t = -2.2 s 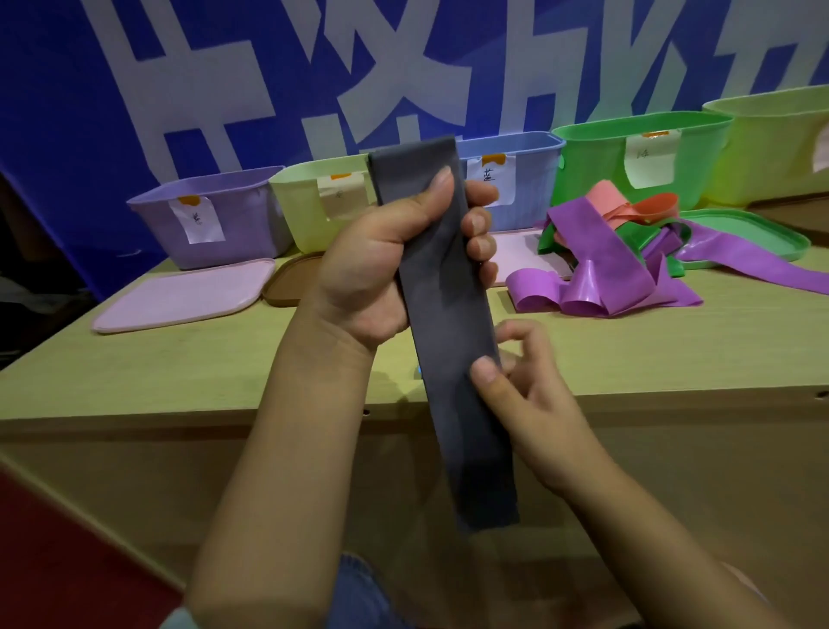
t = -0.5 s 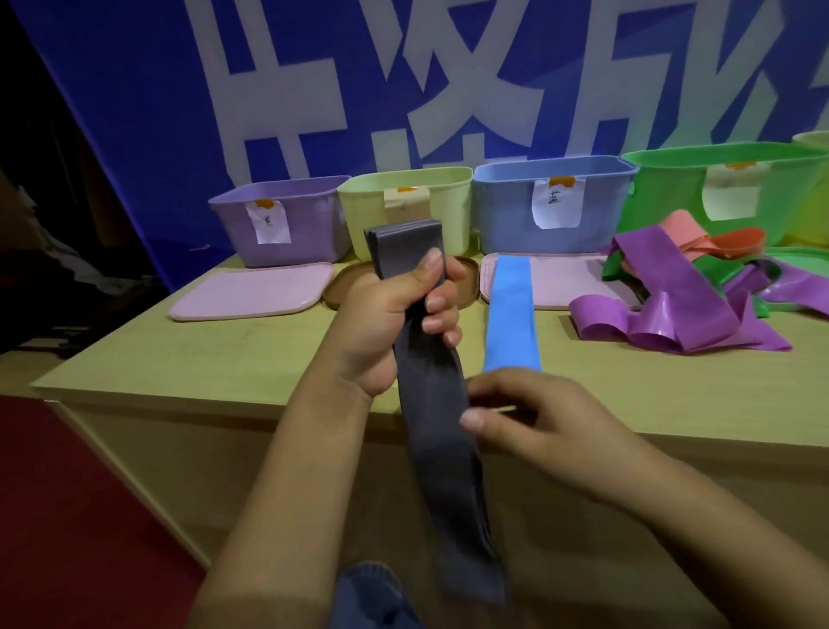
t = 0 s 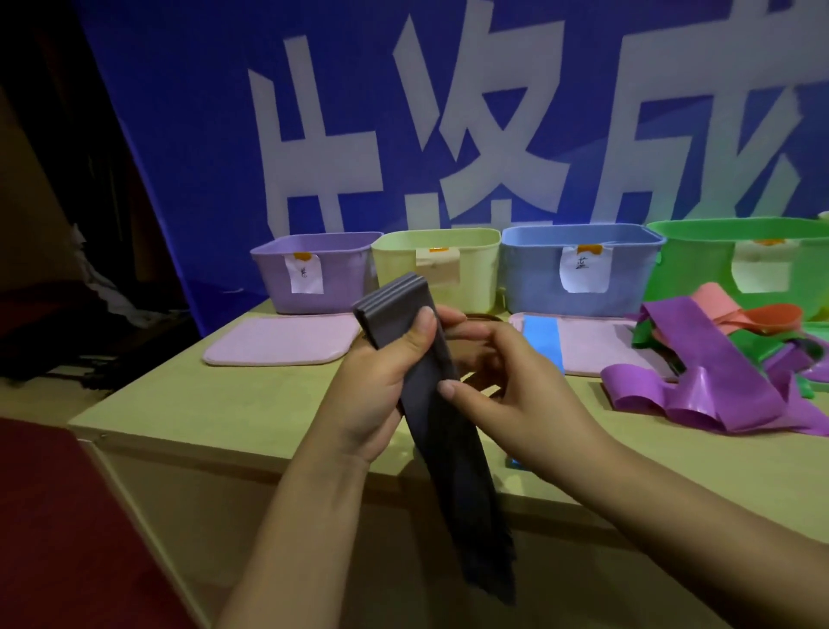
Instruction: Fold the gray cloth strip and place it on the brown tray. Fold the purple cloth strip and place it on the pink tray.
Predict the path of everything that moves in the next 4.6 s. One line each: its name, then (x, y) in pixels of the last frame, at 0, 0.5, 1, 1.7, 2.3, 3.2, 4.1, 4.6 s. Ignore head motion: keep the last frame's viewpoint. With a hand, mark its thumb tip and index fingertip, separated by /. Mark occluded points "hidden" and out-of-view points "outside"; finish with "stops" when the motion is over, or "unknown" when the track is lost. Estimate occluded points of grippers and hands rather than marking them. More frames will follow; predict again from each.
gray cloth strip stack: (443, 428) (416, 353) (415, 376) (415, 383) (433, 387) stops
purple cloth strip: (710, 359) (710, 359) (710, 359) (710, 359) (710, 359) (716, 358) (715, 336) (736, 299)
left hand: (439, 315)/(463, 323) (445, 375)/(428, 357) (419, 400)/(386, 358) (421, 405)/(388, 372) (561, 363)/(551, 348) (661, 302)/(662, 333) (723, 299)/(710, 294) (678, 128)/(709, 149)
right hand: (438, 383)/(441, 335) (425, 278)/(437, 277) (431, 327)/(444, 325) (422, 341)/(450, 336) (610, 324)/(623, 308) (706, 306)/(707, 300) (714, 241)/(718, 252) (766, 173)/(800, 163)

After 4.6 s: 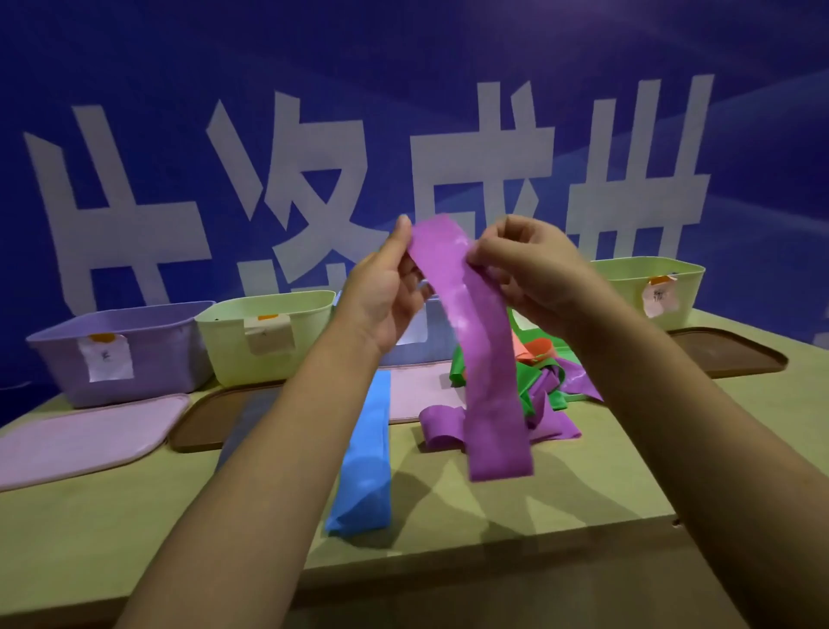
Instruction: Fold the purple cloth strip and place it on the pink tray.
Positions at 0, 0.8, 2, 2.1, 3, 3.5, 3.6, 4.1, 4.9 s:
purple cloth strip: (484, 344) (462, 464) (360, 503) (361, 504) (344, 535) (348, 523) (351, 522) (355, 508) (335, 551)
purple cloth strip: (447, 427) (447, 427) (447, 427) (447, 427) (447, 427) (446, 368) (460, 355) (437, 343) (400, 547)
left hand: (410, 219)/(437, 234) (412, 328)/(461, 331) (335, 352)/(370, 359) (332, 349)/(365, 357) (336, 390)/(367, 402) (338, 391)/(364, 403) (341, 388)/(368, 398) (324, 360)/(351, 372) (383, 456)/(390, 442)
right hand: (464, 255)/(477, 249) (399, 342)/(394, 390) (371, 610)/outside (373, 617)/outside (427, 418)/(436, 379) (424, 368)/(432, 353) (426, 331)/(436, 321) (397, 290)/(412, 281) (389, 419)/(384, 415)

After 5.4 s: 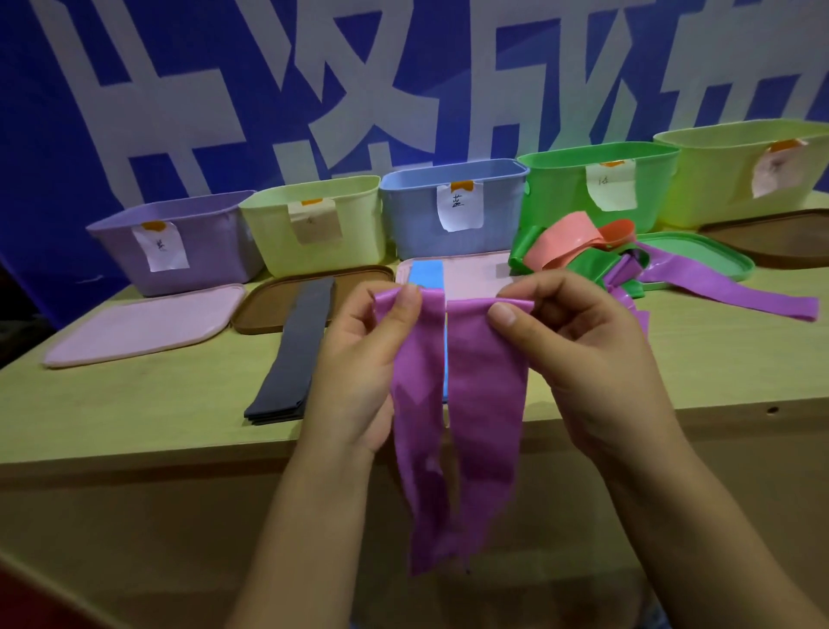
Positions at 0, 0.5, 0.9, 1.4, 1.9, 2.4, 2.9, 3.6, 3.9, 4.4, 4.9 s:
purple cloth strip: (417, 421) (437, 387) (453, 449) (458, 435) (454, 435) (454, 435) (453, 431) (452, 447) (449, 447) (438, 432) (436, 420)
purple cloth strip: (487, 421) (475, 424) (487, 421) (490, 427) (485, 432) (488, 437) (486, 432) (483, 449) (483, 448) (460, 433) (458, 422)
left hand: (419, 290)/(423, 298) (444, 317)/(452, 293) (442, 306)/(468, 296) (463, 333)/(467, 319) (477, 336)/(483, 309) (470, 336)/(484, 315) (481, 356)/(475, 331) (480, 344)/(440, 273) (503, 347)/(534, 324) (466, 296)/(513, 305) (462, 282)/(522, 316)
right hand: (492, 317)/(498, 307) (492, 322)/(495, 309) (493, 315)/(497, 304) (483, 317)/(494, 309) (489, 338)/(500, 323) (489, 338)/(499, 328) (487, 344)/(502, 336) (485, 345)/(540, 325) (473, 321)/(509, 308) (447, 370)/(396, 394) (423, 415)/(379, 445)

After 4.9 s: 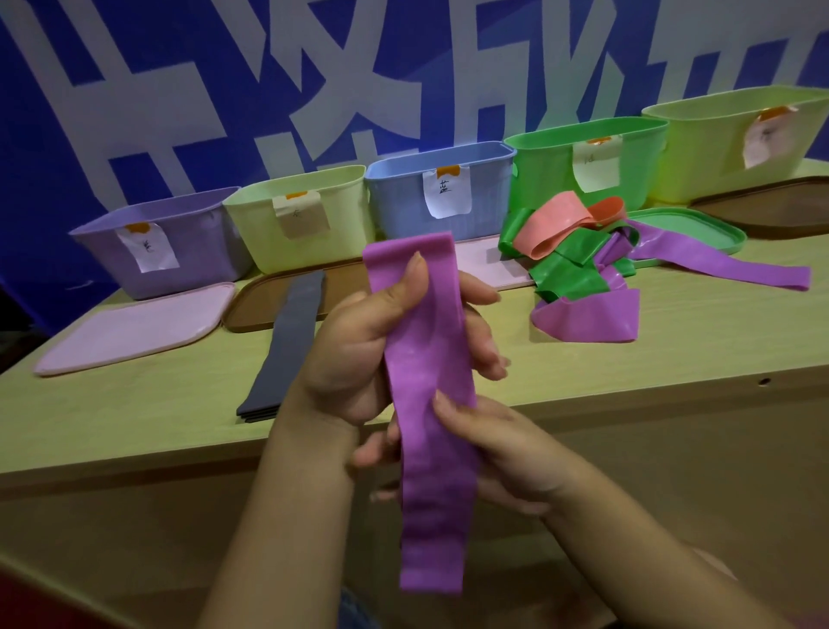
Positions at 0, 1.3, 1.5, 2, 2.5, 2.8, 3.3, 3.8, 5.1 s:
purple cloth strip: (421, 409) (409, 395) (398, 393) (403, 395) (439, 386) (453, 377) (449, 375) (438, 358) (409, 354)
purple cloth strip: (434, 409) (421, 394) (411, 393) (415, 395) (449, 387) (464, 377) (461, 376) (450, 358) (422, 354)
purple cloth strip: (591, 315) (591, 315) (591, 315) (591, 315) (591, 315) (584, 329) (624, 147) (587, 109) (502, 237)
left hand: (441, 267)/(504, 299) (398, 250)/(436, 276) (388, 259)/(427, 283) (380, 254)/(413, 279) (430, 262)/(464, 283) (450, 258)/(483, 278) (434, 245)/(467, 255) (434, 244)/(451, 248) (402, 223)/(411, 201)
right hand: (409, 404)/(367, 436) (419, 450)/(410, 494) (421, 477)/(400, 518) (432, 488)/(428, 517) (536, 335)/(525, 330) (538, 317)/(547, 294) (625, 29)/(626, 36) outside/(583, 12) (576, 85)/(530, 107)

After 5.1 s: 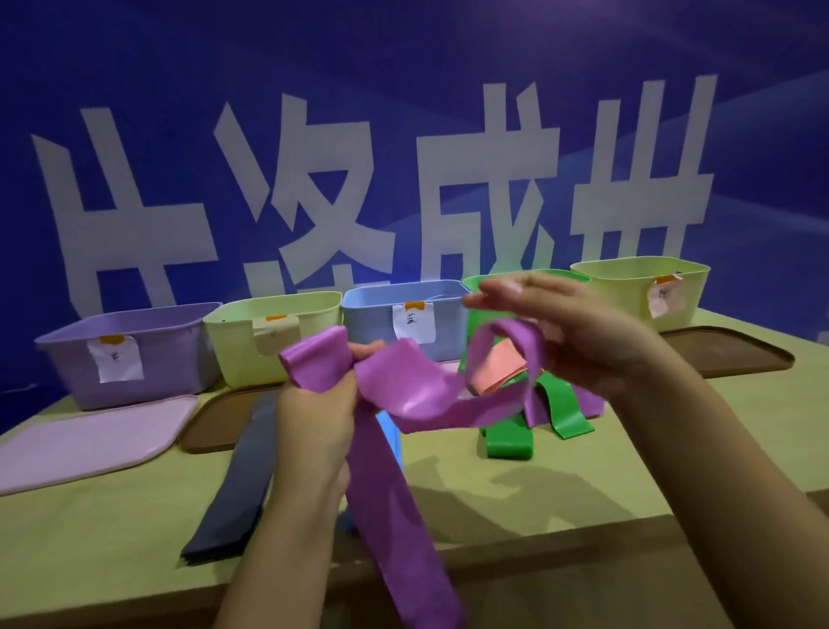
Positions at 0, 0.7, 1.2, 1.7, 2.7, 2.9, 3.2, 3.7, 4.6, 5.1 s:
purple cloth strip: (372, 493) (394, 505) (381, 496) (387, 510) (396, 509) (398, 513) (392, 512) (401, 523) (338, 524) (352, 503)
purple cloth strip: (383, 493) (407, 505) (392, 496) (396, 510) (411, 510) (412, 513) (399, 498) (411, 523) (349, 525) (363, 503)
purple cloth strip: (453, 396) (463, 458) (446, 442) (447, 434) (473, 478) (475, 481) (441, 507) (492, 505) (490, 301) (559, 307)
left hand: (372, 367)/(381, 356) (426, 382)/(439, 365) (399, 392)/(410, 361) (429, 399)/(427, 377) (428, 387)/(443, 375) (448, 413)/(454, 392) (453, 408)/(455, 386) (492, 425)/(479, 388) (343, 392)/(345, 395) (363, 376)/(374, 374)
right hand: (503, 291)/(474, 295) (471, 306)/(416, 350) (452, 306)/(452, 293) (459, 285)/(458, 283) (464, 409)/(464, 402) (472, 407)/(480, 390) (460, 423)/(460, 409) (470, 423)/(460, 405) (597, 204)/(599, 204) (531, 130)/(543, 122)

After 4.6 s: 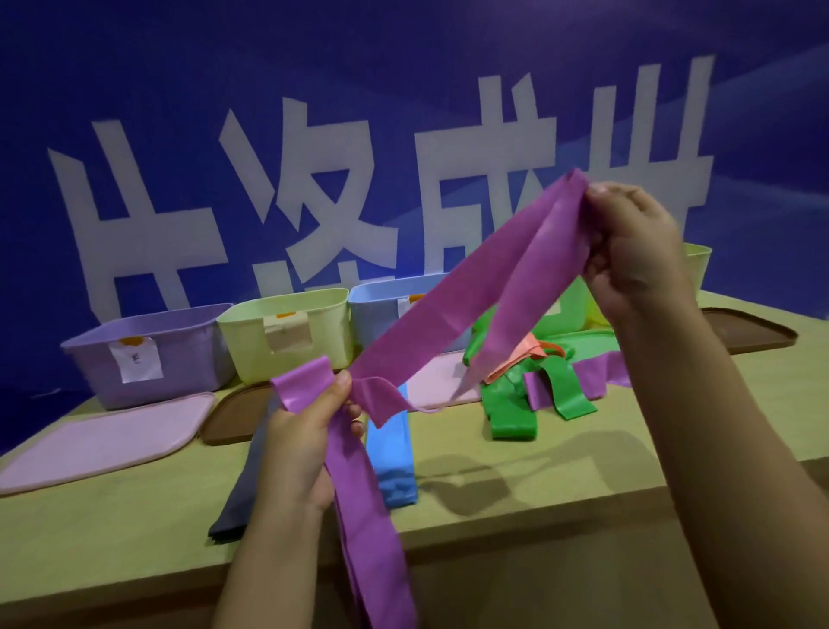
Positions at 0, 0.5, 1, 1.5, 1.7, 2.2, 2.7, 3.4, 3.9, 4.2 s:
purple cloth strip: (352, 499) (364, 479) (383, 470) (366, 438) (364, 421) (335, 426) (341, 421) (376, 453) (396, 474) (388, 470)
purple cloth strip: (363, 499) (374, 479) (393, 469) (375, 437) (373, 421) (344, 426) (351, 421) (384, 453) (404, 474) (400, 470)
purple cloth strip: (486, 285) (548, 287) (451, 445) (428, 435) (421, 431) (389, 434) (392, 435) (430, 461) (461, 496) (456, 465)
left hand: (352, 378)/(354, 380) (370, 361)/(380, 360) (422, 316)/(421, 303) (377, 305)/(368, 299) (367, 298)/(357, 294) (330, 302)/(317, 304) (334, 300)/(323, 300) (408, 346)/(410, 333) (427, 364)/(439, 351) (387, 347)/(414, 350)
right hand: (585, 189)/(586, 189) (515, 121)/(526, 114) (451, 314)/(443, 289) (438, 486)/(441, 455) (451, 549)/(466, 549) (453, 611)/(460, 605) (460, 617)/(481, 568) (474, 434)/(484, 404) (448, 362)/(451, 357) (474, 351)/(466, 338)

